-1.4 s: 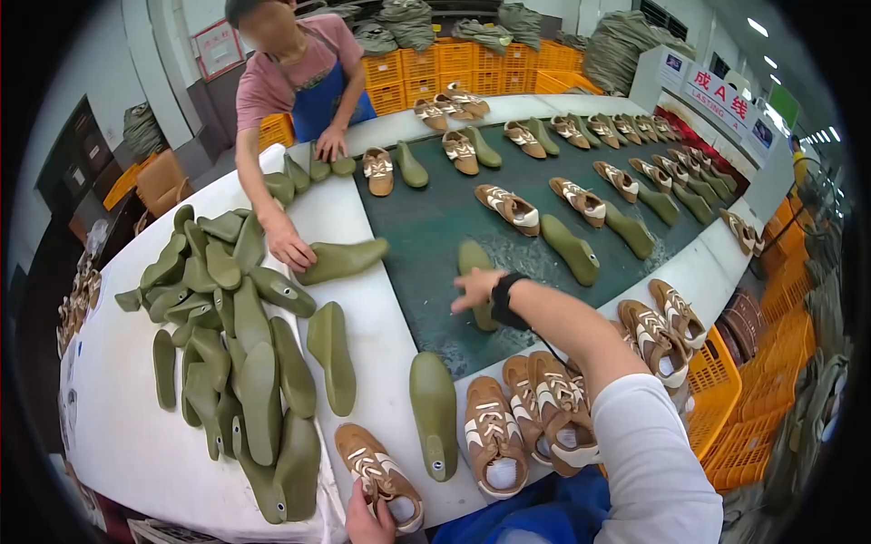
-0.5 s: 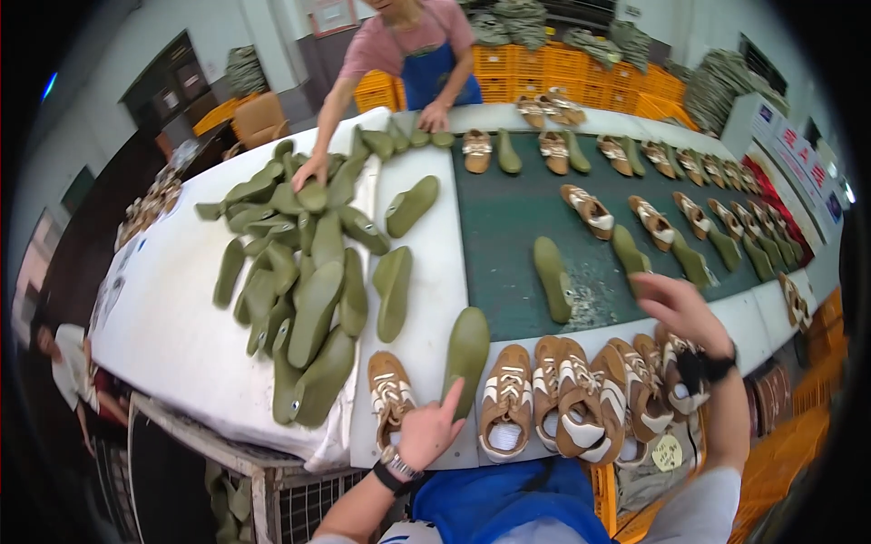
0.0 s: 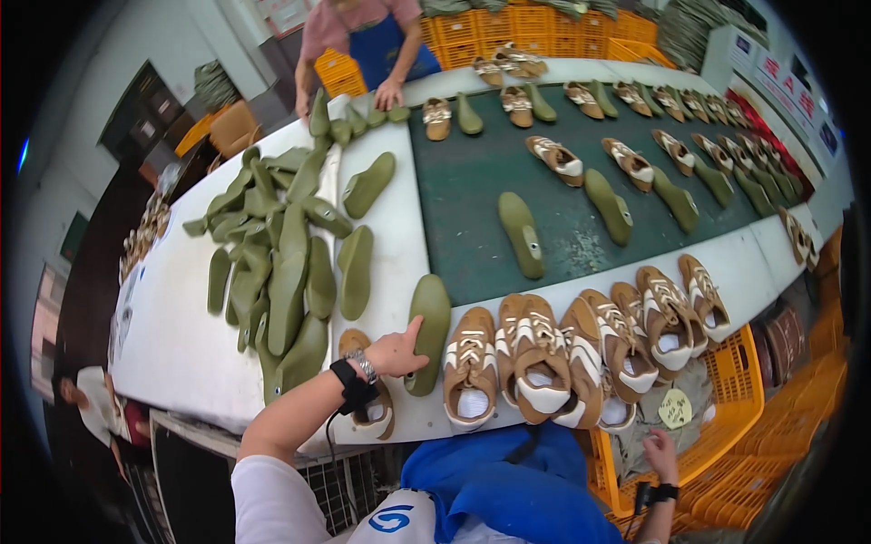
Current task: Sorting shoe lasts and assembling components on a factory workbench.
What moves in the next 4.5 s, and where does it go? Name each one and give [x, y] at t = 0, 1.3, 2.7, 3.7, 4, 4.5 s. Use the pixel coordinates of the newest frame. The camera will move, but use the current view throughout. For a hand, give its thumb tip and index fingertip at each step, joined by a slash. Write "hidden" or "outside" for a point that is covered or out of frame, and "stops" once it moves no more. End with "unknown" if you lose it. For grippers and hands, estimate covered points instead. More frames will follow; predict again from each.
brown and white sneaker: [365, 392] [366, 263] [472, 194] stops
green shoe last: [354, 271] hidden [367, 277] [379, 187] [381, 202] [381, 202]
left hand: [431, 360]/[419, 325] [374, 339]/[366, 320] [383, 278]/[379, 230] [371, 204]/[352, 190] [364, 195]/[357, 209] [304, 197]/[294, 186]
right hand: [644, 441]/[648, 432] [592, 427]/[601, 421] [581, 429]/[601, 412] [574, 420]/[591, 403] [560, 425]/[575, 407] [495, 401]/[509, 389]

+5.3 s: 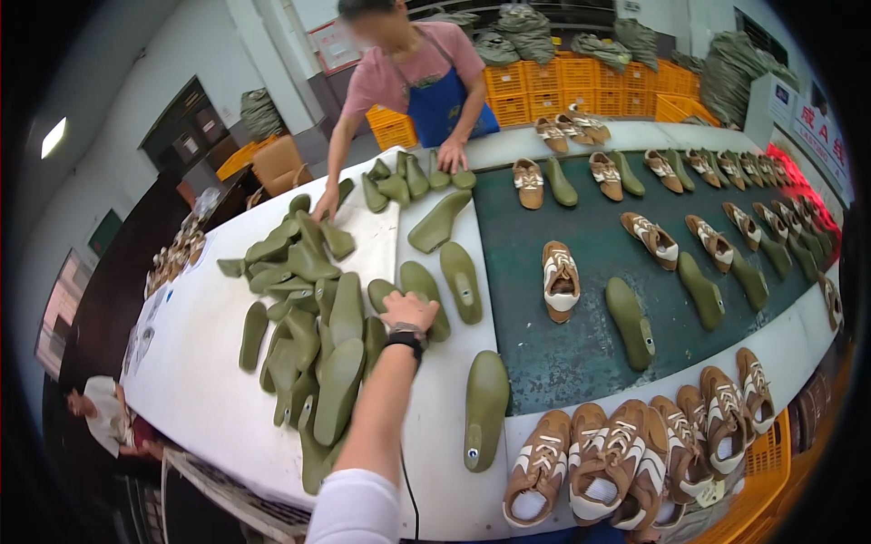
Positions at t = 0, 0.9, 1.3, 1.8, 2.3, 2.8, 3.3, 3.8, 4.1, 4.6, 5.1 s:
green shoe last: [460, 282] [460, 282] [455, 280] [434, 343] stops
green shoe last: [423, 296] [450, 418] stops
green shoe last: [385, 302] [409, 421] stops
green shoe last: [373, 343] [373, 343] [373, 343] [371, 361] [407, 330] [410, 346] [391, 368] stops
green shoe last: hidden [332, 469] [356, 441] [351, 437] [353, 436] [357, 435] [354, 441] [360, 451] stops
green shoe last: hidden [277, 379] [277, 379] [277, 379] [277, 379] [277, 379] [277, 379] [275, 371] [273, 368] [296, 308] [429, 274]
green shoe last: hidden hidden hidden hidden hidden [329, 348] [329, 348] [329, 348] [329, 348] [329, 348] [341, 329]
green shoe last: hidden [276, 401] [276, 401] [276, 401] [276, 401] [276, 401] [276, 401] [276, 401] [276, 401] [276, 401] [295, 374]
left hand: [430, 303]/[411, 303] [390, 430]/[363, 409] [351, 441]/[324, 404] [359, 468]/[331, 447] [357, 463]/[332, 446] [356, 463]/[331, 446] [358, 467]/[337, 450] [304, 400]/[296, 399] [286, 395]/[273, 395] [261, 305]/[271, 307] [337, 356]/[330, 351]
right hand: outside/[617, 525] [573, 379]/[569, 365] [473, 293]/[488, 274] [385, 402]/[386, 358] [429, 324]/[432, 294] [402, 288]/[403, 275] [399, 358]/[399, 339] [441, 493]/[420, 465] [497, 516]/[492, 496] [484, 532]/[479, 512] [496, 516]/[492, 497]

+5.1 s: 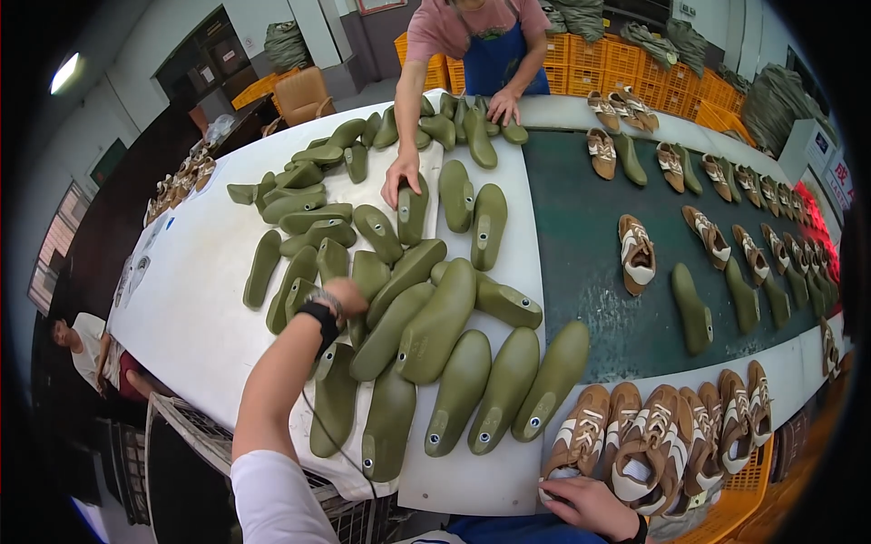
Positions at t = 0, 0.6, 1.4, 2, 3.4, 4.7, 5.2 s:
green shoe last: [333, 400] [333, 400] [333, 400] [333, 400] [333, 400] [332, 385] [352, 369]
green shoe last: [369, 279] [396, 226] stops
green shoe last: [332, 261] [332, 261] [331, 266] [330, 297] stops
green shoe last: [318, 328] [340, 296] [297, 333] [297, 333] [305, 312] [363, 254] [363, 254]
left hand: [361, 310]/[351, 303] [331, 308]/[330, 307] [384, 257]/[373, 240] [322, 376]/[324, 381] [268, 358]/[287, 353] [379, 418]/[364, 390] [366, 385]/[326, 352]
right hand: [546, 507]/[542, 486] [553, 520]/[550, 501] [561, 506]/[556, 493] [534, 523]/[530, 504] [524, 520]/[519, 501] outside/[526, 531] [540, 455]/[537, 429]

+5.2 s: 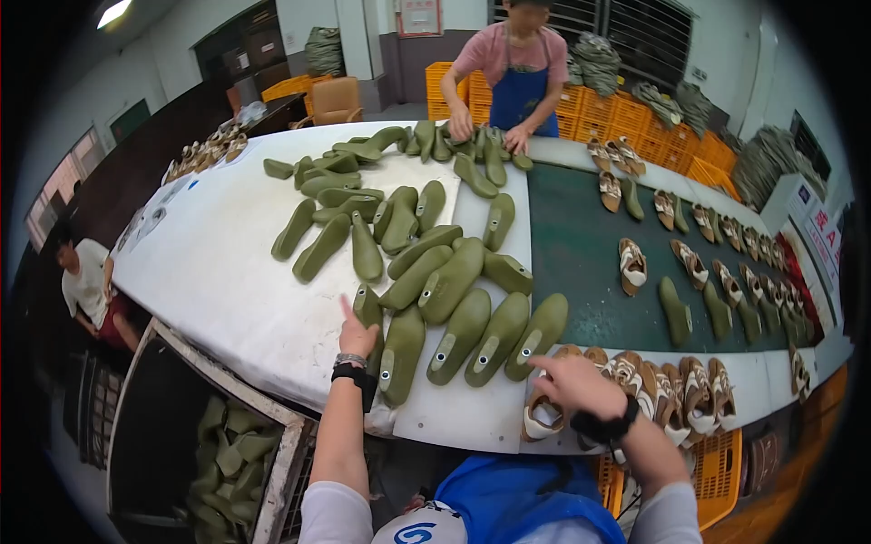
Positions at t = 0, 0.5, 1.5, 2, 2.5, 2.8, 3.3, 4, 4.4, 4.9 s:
green shoe last: [538, 335] [542, 335] [590, 294] [622, 296] stops
green shoe last: [367, 320] [360, 312] [328, 337] [328, 335] [342, 336] stops
brown and white sneaker: [630, 381] [630, 381] [630, 381] [609, 393] [612, 358] [595, 353] [606, 357] [597, 358] [590, 364] [629, 307]
left hand: [377, 337]/[348, 300] [347, 322]/[352, 300] [350, 341]/[342, 328] [347, 326]/[338, 313] [584, 412]/[571, 362] [561, 398]/[542, 344] [546, 400]/[547, 378] [541, 385]/[553, 358] [548, 399]/[554, 374] [495, 438]/[495, 411]
right hand: [533, 384]/[531, 362] [516, 350]/[521, 346] [596, 316]/[584, 304] [608, 381]/[604, 375] [595, 453]/[598, 432] [589, 412]/[603, 374] [588, 409]/[589, 385] [579, 411]/[581, 387] [555, 455]/[564, 440] [649, 336]/[649, 323]

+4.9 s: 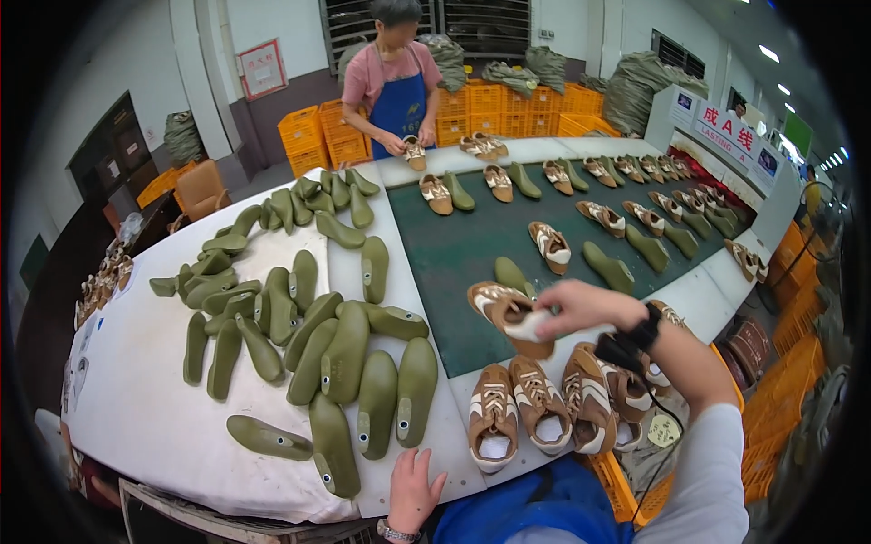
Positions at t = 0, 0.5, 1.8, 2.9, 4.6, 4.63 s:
brown and white sneaker: [510, 317] [472, 265] [502, 258] stops
left hand: [445, 475]/[431, 453] [452, 492]/[432, 462] [463, 441]/[451, 420] [473, 439]/[467, 432] [401, 423]/[379, 405] [401, 422]/[379, 404]
right hand: [543, 335]/[540, 319] [476, 284]/[478, 277] [517, 453]/[518, 443] [488, 437]/[489, 427] [492, 476]/[494, 464] [490, 477]/[492, 465]

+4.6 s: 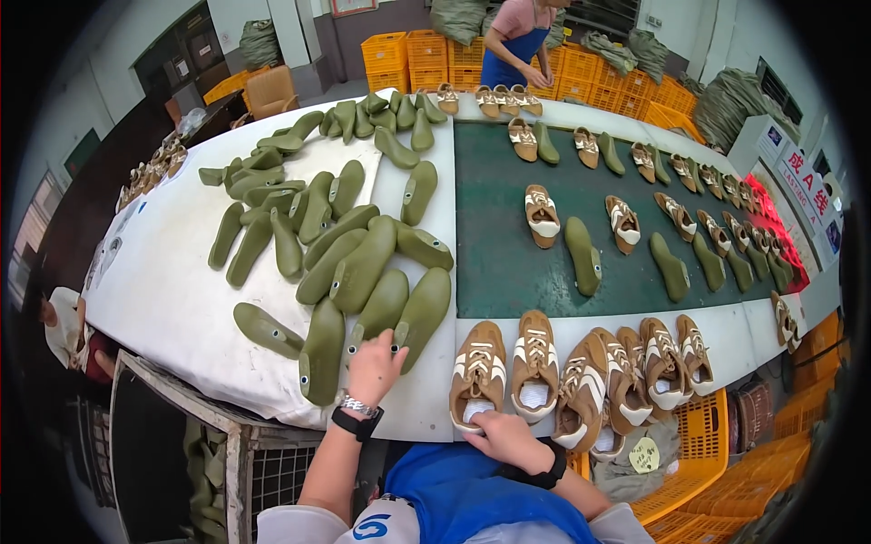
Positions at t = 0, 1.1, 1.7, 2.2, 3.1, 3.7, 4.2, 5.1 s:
green shoe last: [421, 317] [486, 266] [503, 270] stops
brown and white sneaker: [478, 377] [491, 393] [499, 391] [500, 392] [501, 394] [506, 403] [476, 210] [461, 200]
left hand: [400, 351]/[385, 326] [481, 301]/[482, 275] outside outside outside [404, 412]/[397, 389] [410, 417]/[398, 396] [323, 375]/[299, 351]
right hand: [467, 437]/[474, 425] [465, 455]/[467, 442] [463, 452]/[469, 443] [462, 454]/[470, 444] [462, 453]/[470, 446] [531, 442]/[520, 422] [481, 231]/[488, 222] [349, 344]/[363, 339]

